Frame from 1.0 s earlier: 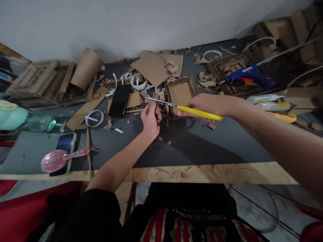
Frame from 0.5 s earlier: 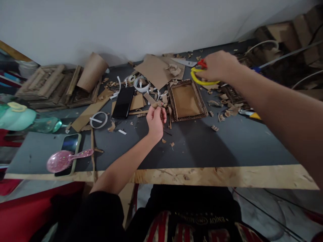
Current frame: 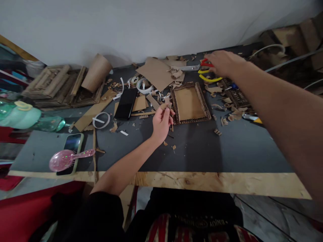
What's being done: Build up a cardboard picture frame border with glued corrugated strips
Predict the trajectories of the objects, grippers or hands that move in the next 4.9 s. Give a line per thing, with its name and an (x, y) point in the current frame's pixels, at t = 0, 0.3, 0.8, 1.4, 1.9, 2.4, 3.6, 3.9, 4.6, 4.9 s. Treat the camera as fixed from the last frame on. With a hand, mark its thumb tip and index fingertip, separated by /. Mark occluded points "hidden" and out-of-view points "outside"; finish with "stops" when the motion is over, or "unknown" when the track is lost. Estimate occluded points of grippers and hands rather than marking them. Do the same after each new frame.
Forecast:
blue hot glue gun: (263, 82) (263, 82) (263, 82) (263, 82) (263, 82) (263, 82) (263, 82) (263, 82) (260, 69) (226, 98)
narrow corrugated cardboard strip: (166, 106) (173, 109) (190, 120) stops
left hand: (169, 107)/(171, 105) (173, 113)/(177, 106) (186, 126)/(193, 113) (187, 122)/(185, 117) (185, 121)/(185, 120) (186, 122)/(186, 120) (184, 121)/(188, 117) stops
right hand: (210, 68)/(206, 59) (207, 77)/(205, 73) (197, 126)/(187, 127) (203, 115)/(195, 114) (204, 116)/(193, 115) (199, 120)/(196, 116) (199, 120)/(196, 113) (233, 96)/(232, 88) (245, 84)/(254, 77) (218, 105)/(227, 95)

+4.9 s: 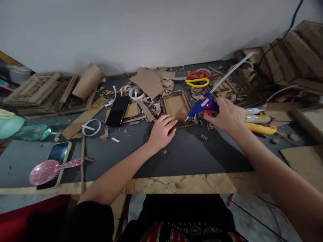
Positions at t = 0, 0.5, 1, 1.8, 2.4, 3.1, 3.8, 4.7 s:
blue hot glue gun: (204, 106) (203, 106) (200, 109) (193, 112) (190, 113) (189, 113) (206, 104) (208, 104)
left hand: (174, 127)/(178, 122) (174, 127)/(178, 122) (173, 127)/(177, 120) (173, 127)/(174, 118) (173, 127)/(174, 118) (173, 127)/(174, 119) (158, 122)/(168, 111) (147, 113)/(146, 111)
right hand: (203, 112)/(210, 103) (206, 112)/(208, 103) (203, 115)/(205, 105) (196, 117)/(199, 106) (194, 118)/(196, 107) (193, 118)/(194, 108) (205, 112)/(210, 99) (205, 111)/(212, 100)

